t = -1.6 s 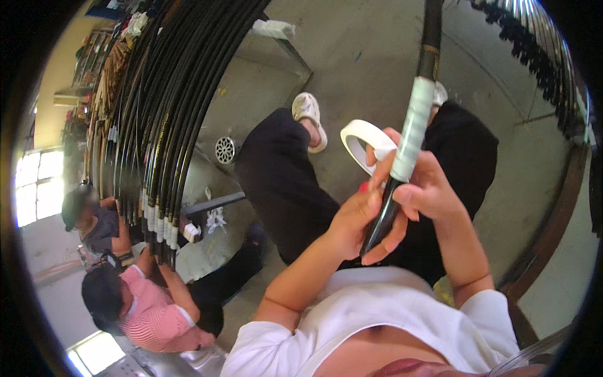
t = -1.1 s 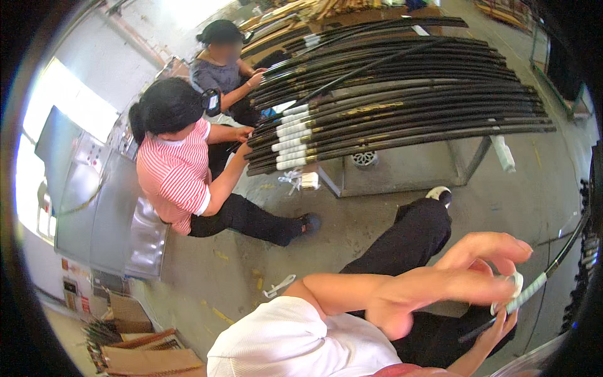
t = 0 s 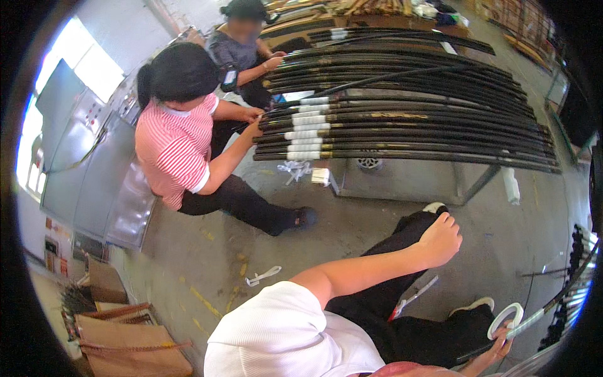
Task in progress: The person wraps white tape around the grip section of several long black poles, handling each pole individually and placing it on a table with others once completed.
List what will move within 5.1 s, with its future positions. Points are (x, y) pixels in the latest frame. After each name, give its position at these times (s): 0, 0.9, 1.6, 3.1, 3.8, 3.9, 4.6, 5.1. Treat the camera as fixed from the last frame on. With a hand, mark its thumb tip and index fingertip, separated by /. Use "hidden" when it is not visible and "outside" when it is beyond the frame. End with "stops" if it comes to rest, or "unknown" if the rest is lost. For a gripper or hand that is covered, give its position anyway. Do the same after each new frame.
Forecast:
white tape roll: (505, 321) hidden hidden hidden (541, 243) (538, 241) (524, 259) (519, 248)
black pole with gold lettering: hidden hidden hidden hidden (563, 237) (558, 234) (549, 242) (546, 230)
left hand: (454, 248)/(452, 238) (448, 250)/(451, 244) (429, 229)/(434, 222) (415, 238)/(409, 217) (400, 260)/(396, 255) (403, 261)/(400, 257) (405, 258)/(402, 256) (400, 256)/(397, 254)

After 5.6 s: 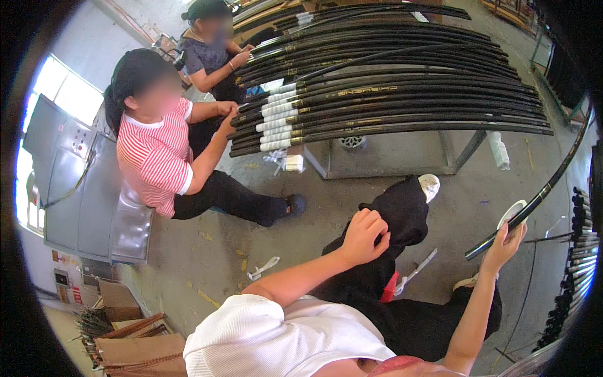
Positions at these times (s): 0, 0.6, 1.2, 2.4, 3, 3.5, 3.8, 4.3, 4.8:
white tape roll: (513, 217) (519, 220) (511, 201) (508, 218) (518, 212) (521, 193) (534, 191) (519, 218) (506, 212)
black pole with gold lettering: (551, 184) (556, 188) (551, 190) (551, 203) (548, 201) (557, 176) (554, 183) (557, 156) (538, 150)
left hand: (387, 234)/(383, 232) (392, 236)/(389, 233) (377, 237)/(373, 237) (409, 252)/(405, 248) (491, 251)/(498, 230) (481, 241)/(477, 231) (479, 245)/(477, 236) (510, 207)/(508, 197) (507, 211)/(517, 187)
right hand: (507, 225)/(517, 217) (513, 230)/(522, 219) (506, 215)/(511, 204) (503, 228)/(506, 220) (512, 225)/(519, 216) (513, 203)/(516, 198) (521, 203)/(524, 203) (525, 225)/(531, 208) (513, 217)/(527, 199)

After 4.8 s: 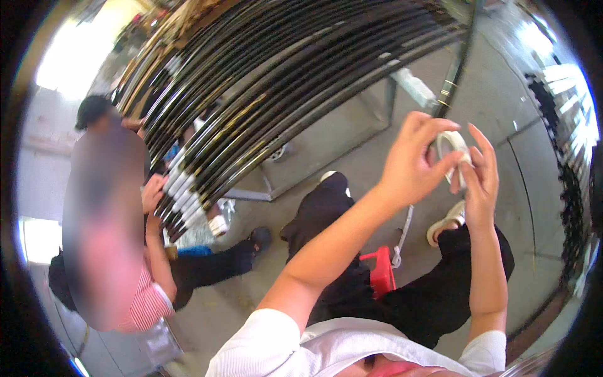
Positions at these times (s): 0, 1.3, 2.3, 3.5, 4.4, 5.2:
white tape roll: (453, 158) (455, 174) (452, 168) (448, 164) (437, 211) (406, 262)
black pole with gold lettering: (459, 66) (463, 45) (465, 44) (460, 28) (420, 92) (424, 151)
left hand: (453, 158)/(452, 126) (455, 160)/(448, 153) (453, 157)/(446, 151) (441, 148)/(439, 138) (383, 249)/(377, 217) (381, 278)/(355, 243)
right hand: (464, 161)/(473, 128) (461, 157)/(457, 144) (460, 156)/(456, 157) (453, 162)/(451, 166) (450, 199)/(444, 203) (408, 279)/(414, 272)

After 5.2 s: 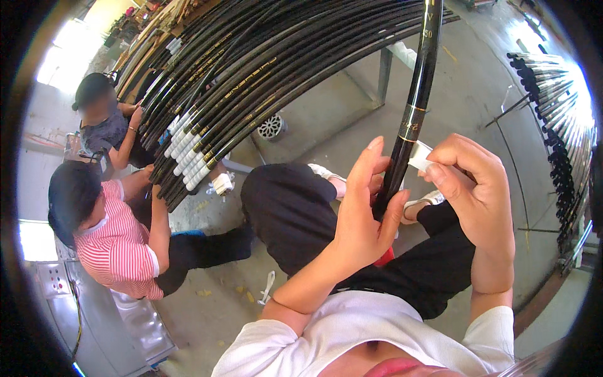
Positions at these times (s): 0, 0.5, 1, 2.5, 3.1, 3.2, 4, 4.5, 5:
white tape roll: (426, 158) (434, 170) (418, 192) (420, 189) (420, 185) (418, 186) (389, 145) (380, 118) (388, 127)
black pole with gold lettering: (424, 71) (450, 80) (476, 51) (471, 43) (465, 39) (465, 40) (471, 46) (478, 30) (505, 61)
left hand: (400, 198)/(379, 147) (409, 202)/(413, 163) (412, 208)/(418, 174) (419, 206)/(426, 171) (419, 204)/(424, 168) (418, 204)/(423, 169) (472, 73)/(450, 3) (507, 69)/(474, 6) (512, 89)/(484, 19)
right hand: (432, 173)/(434, 169) (432, 168)/(438, 171) (430, 183)/(438, 192) (434, 174)/(439, 186) (434, 174)/(438, 186) (434, 174)/(438, 186) (438, 187)/(428, 123) (428, 197)/(420, 109) (430, 200)/(416, 120)

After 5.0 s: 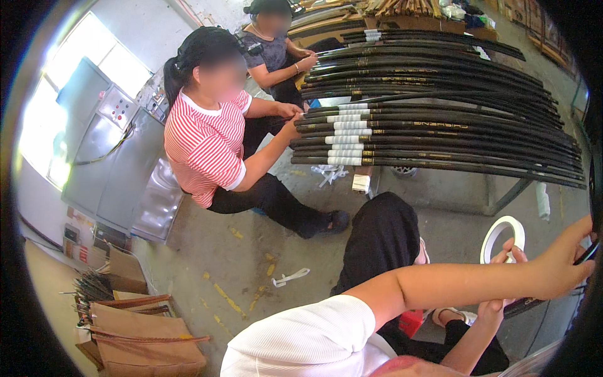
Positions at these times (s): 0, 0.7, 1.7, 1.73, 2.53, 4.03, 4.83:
white tape roll: (503, 244) hidden (518, 262) (517, 264) (515, 235) hidden (535, 230)
black pole with gold lettering: hidden (563, 253) (562, 229) (565, 233) (558, 217) (564, 222) (558, 141)
right hand: (490, 313)/(519, 252) (515, 286)/(522, 269) (532, 249)/(537, 233) (532, 248)/(537, 233) (525, 241)/(531, 227) (522, 254)/(528, 239) (544, 233)/(553, 216)

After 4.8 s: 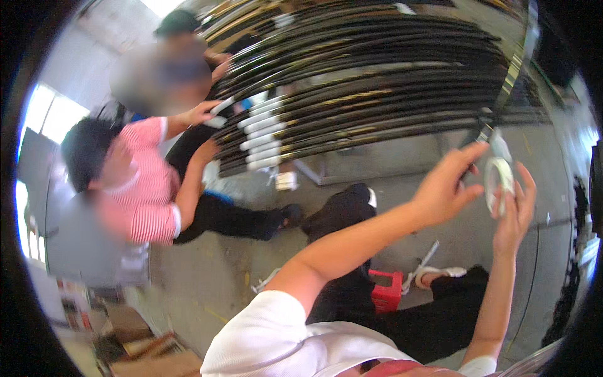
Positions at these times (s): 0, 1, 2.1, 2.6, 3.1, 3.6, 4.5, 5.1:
white tape roll: (498, 187) (482, 200) (493, 206) (494, 210) (496, 213) (499, 218) (501, 223) (501, 224)
black pole with gold lettering: (509, 83) (512, 130) (511, 162) (510, 166) (510, 170) (511, 171) stops
left hand: (478, 193)/(483, 148) (476, 205)/(480, 200) (459, 218)/(477, 189) (461, 217)/(483, 191) (460, 218)/(484, 192) (462, 217)/(487, 194) (464, 218)/(486, 192) (461, 222)/(483, 191)
right hand: (511, 190)/(520, 168) (484, 211)/(482, 208) (489, 199)/(488, 202) (489, 200)/(487, 208) (490, 200)/(487, 212) (491, 203)/(487, 215) stops

